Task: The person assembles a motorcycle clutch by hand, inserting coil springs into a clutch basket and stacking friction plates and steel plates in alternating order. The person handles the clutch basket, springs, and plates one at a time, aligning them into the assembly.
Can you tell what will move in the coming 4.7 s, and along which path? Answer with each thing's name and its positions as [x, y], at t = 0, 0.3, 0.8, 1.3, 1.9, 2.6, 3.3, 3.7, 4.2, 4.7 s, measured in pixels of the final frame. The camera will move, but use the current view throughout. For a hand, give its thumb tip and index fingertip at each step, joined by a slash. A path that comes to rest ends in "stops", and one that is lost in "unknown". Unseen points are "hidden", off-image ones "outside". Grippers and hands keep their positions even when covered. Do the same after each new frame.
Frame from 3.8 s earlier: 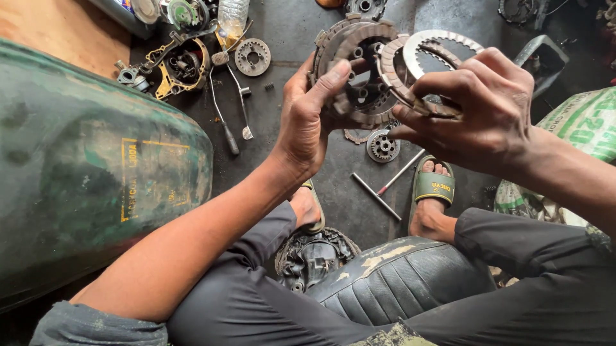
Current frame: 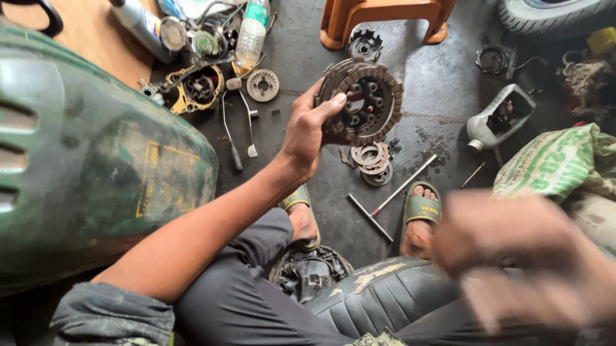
clutch hub with stacked plates: [358, 102] [359, 101] [359, 103] [362, 101] [362, 100] [349, 99] [361, 97] [360, 97] [364, 98] [374, 102]
brown tabbed friction plate: [366, 104] [366, 105] [385, 105] [380, 105] [378, 108] [398, 84] [389, 100] [387, 99] [446, 86] [420, 106]
left hand: [340, 96]/[352, 81] [342, 97]/[354, 83] [327, 84]/[353, 82] [324, 81]/[351, 77] [335, 84]/[355, 81] [321, 80]/[347, 80] [327, 79]/[354, 77] [327, 79]/[353, 76] [332, 81]/[354, 78] [339, 85]/[364, 83]

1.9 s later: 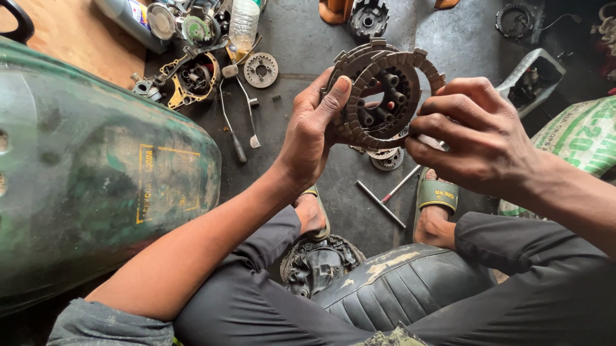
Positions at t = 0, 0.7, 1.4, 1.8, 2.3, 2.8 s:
clutch hub with stacked plates: [375, 94] [360, 92] [374, 90] [373, 90] [377, 90] [389, 95]
brown tabbed friction plate: [395, 100] [419, 74] [406, 88] [405, 88] [476, 69] [444, 94]
left hand: [343, 79]/[366, 71] [326, 73]/[356, 70] [333, 72]/[365, 66] [333, 72]/[364, 65] [339, 73]/[365, 67] [348, 78]/[377, 71]
right hand: [419, 149]/[410, 142] [465, 83]/[483, 77] [441, 93]/[448, 80] [444, 91]/[451, 76] [459, 71]/[461, 61] [427, 95]/[432, 83]

